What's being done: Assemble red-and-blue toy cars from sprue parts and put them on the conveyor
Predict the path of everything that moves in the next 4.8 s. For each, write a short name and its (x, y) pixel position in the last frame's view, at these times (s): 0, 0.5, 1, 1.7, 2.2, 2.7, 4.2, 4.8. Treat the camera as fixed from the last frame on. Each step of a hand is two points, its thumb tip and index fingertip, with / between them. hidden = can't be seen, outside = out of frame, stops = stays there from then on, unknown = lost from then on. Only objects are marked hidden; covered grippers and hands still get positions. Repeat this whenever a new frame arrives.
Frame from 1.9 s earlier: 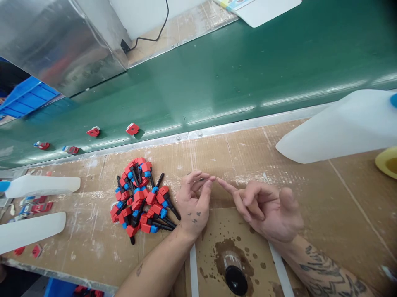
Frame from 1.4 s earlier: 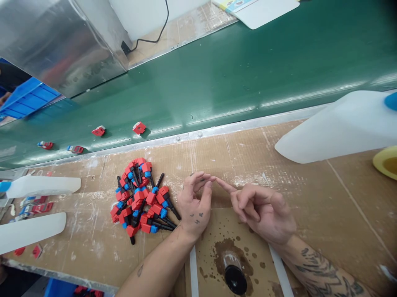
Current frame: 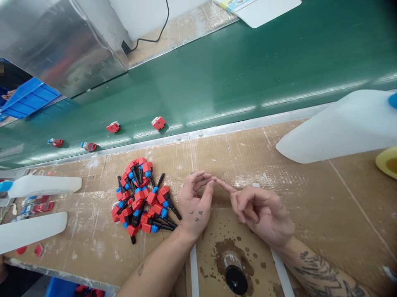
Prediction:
red toy car body: (159, 123) (159, 123) (159, 123) (170, 128) (270, 205) (286, 224) (263, 215) (250, 207)
red-blue part with black rod: hidden hidden hidden hidden hidden hidden (212, 241) (219, 187)
left hand: (213, 184)/(205, 173) (213, 183)/(205, 174) (210, 183)/(205, 174) (208, 194)/(218, 191) (218, 195)/(224, 189) (154, 203)/(161, 206) (225, 286)/(228, 254) (252, 224)/(243, 197)
right hand: (275, 195)/(239, 212) (269, 198)/(237, 214) (268, 189)/(241, 207) (178, 126)/(169, 123) (260, 198)/(258, 173) (303, 206)/(278, 186) (270, 240)/(251, 192) (243, 221)/(246, 195)

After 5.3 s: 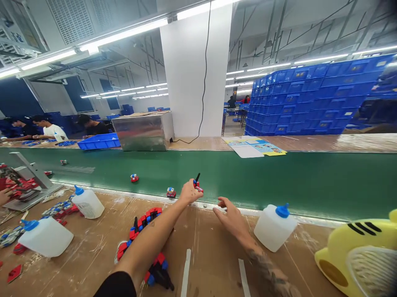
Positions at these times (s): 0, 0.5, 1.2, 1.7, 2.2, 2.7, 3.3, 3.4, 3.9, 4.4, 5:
red toy car body: (199, 189) (218, 194) (250, 202) stops
red toy car body: (188, 185) (207, 190) (233, 251) (240, 258) (235, 252) (226, 248) (229, 248) (230, 247) (224, 261) (217, 246) (219, 215)
red toy car body: (171, 193) (171, 193) (171, 193) (171, 193) (171, 193) (171, 193) (171, 193) (171, 193) (171, 193) (171, 193) (227, 200)
red-blue part with black rod: (196, 182) (214, 188) (244, 196) stops
red-blue part with black rod: hidden hidden hidden (187, 247) (187, 239) (186, 248) outside outside (219, 261) (215, 236) (211, 184)
left hand: (202, 194)/(198, 185) (193, 190)/(190, 189) (170, 239)/(172, 240) (184, 253)/(190, 243) (188, 242)/(191, 236) (177, 245)/(183, 246) outside outside (216, 269)/(214, 251) (227, 255)/(217, 230) (214, 191)/(211, 187)
right hand: (215, 207)/(215, 198) (200, 185)/(202, 181) (232, 279)/(229, 250) (250, 255)/(240, 251) (256, 267)/(242, 246) (247, 267)/(237, 243) (246, 264)/(239, 244) (246, 265)/(239, 243) (236, 288)/(230, 256) (222, 263)/(218, 240) (221, 197)/(222, 193)

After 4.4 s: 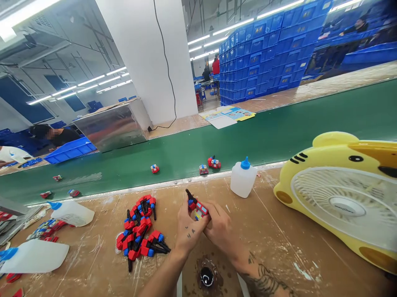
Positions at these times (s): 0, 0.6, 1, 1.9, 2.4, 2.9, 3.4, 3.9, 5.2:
red toy car body: (202, 210) (215, 182) (223, 162) stops
red toy car body: (203, 170) (202, 170) (211, 196) (217, 221) (219, 211) (220, 215) (214, 216) (199, 207) (218, 164)
red toy car body: (155, 168) (155, 168) (155, 168) (155, 168) (155, 168) (155, 168) (155, 168) (155, 168) (200, 188)
red-blue part with black rod: (192, 202) (185, 159) (220, 159) stops
red-blue part with black rod: hidden hidden hidden (160, 225) (197, 274) (209, 279) (196, 219) (193, 201) (214, 161)
red-blue part with black rod: hidden hidden hidden hidden hidden hidden hidden (144, 254) (146, 263)
left hand: (207, 213)/(197, 198) (195, 166)/(193, 163) (191, 176)/(188, 165) (165, 228)/(169, 229) (193, 285)/(206, 271) (202, 291)/outside (200, 227)/(197, 213) (212, 208)/(198, 194) (172, 217)/(173, 210)
right hand: (203, 221)/(196, 205) (200, 169)/(201, 166) (218, 197)/(218, 193) (227, 219)/(212, 205) (222, 218)/(214, 202) (219, 225)/(216, 206) (217, 227)/(211, 207) (205, 215)/(199, 202) (201, 192)/(199, 180)

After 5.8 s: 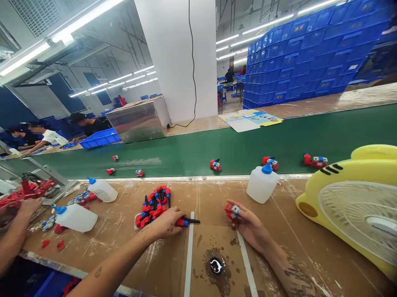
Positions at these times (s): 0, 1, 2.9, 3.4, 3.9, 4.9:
red toy car body: (232, 211) (224, 216) hidden (232, 166) stops
red toy car body: (140, 172) (140, 172) (140, 172) (140, 172) (140, 172) (230, 211)
red-blue part with black rod: (184, 222) (213, 278) (210, 164) (228, 163) stops
left hand: (181, 228)/(187, 221) (207, 270)/(226, 276) (214, 167)/(209, 160) (156, 203)/(157, 200) (155, 205)/(157, 204) (199, 266)/(215, 272)
right hand: (238, 210)/(230, 201) (232, 221)/(228, 209) unknown

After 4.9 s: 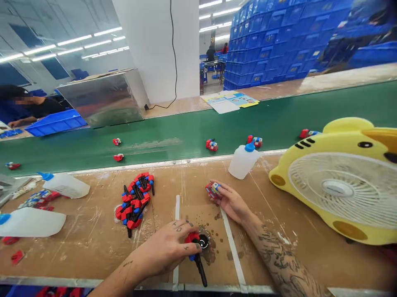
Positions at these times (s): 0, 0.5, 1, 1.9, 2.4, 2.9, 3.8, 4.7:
red toy car body: (214, 189) (224, 191) (218, 193) (208, 175) (228, 156) (247, 137) stops
red toy car body: (118, 157) (118, 157) (118, 157) (118, 157) (118, 157) (118, 157) (160, 175) (232, 183)
red-blue part with black rod: (194, 247) (218, 245) (208, 191) (206, 164) (200, 140) (242, 136) stops
red-blue part with black rod: hidden hidden hidden hidden hidden hidden (127, 189) (199, 250)
left hand: (187, 246)/(203, 249) (197, 247)/(209, 252) (207, 201)/(201, 190) (217, 176)/(207, 165) (205, 146)/(202, 144) (153, 171)/(154, 164) (131, 195)/(129, 193) (193, 250)/(212, 251)
right hand: (217, 186)/(212, 179) (222, 198)/(217, 182) (221, 199)/(216, 187) (210, 197)/(219, 180) (208, 198)/(209, 188) unknown

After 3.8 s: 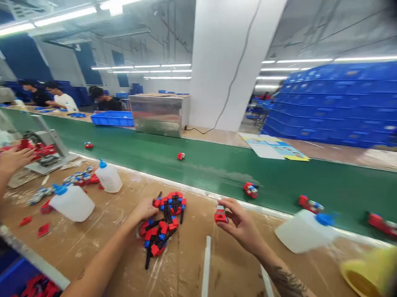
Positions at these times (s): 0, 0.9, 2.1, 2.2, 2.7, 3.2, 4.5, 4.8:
red toy car body: (221, 214) (275, 253) (238, 253) (239, 253) (237, 214) (236, 193) (265, 196) (265, 196)
red toy car body: (181, 156) (181, 156) (181, 156) (181, 156) (181, 156) (181, 156) (215, 183) (226, 217)
red-blue part with black rod: (156, 203) outside (210, 235) (213, 233) (223, 184) (234, 187) (259, 192) (259, 192)
red-blue part with black rod: hidden hidden hidden hidden hidden hidden (172, 251) (180, 265)
left hand: (159, 212)/(158, 209) outside (261, 265)/(257, 247) (267, 268)/(259, 241) (254, 202)/(250, 189) (249, 200)/(243, 177) (171, 257)/(175, 253) (174, 264)/(179, 263)
right hand: (219, 220)/(217, 204) (295, 257)/(281, 241) (263, 279)/(264, 253) (263, 271)/(266, 254) (260, 259)/(265, 241) unknown

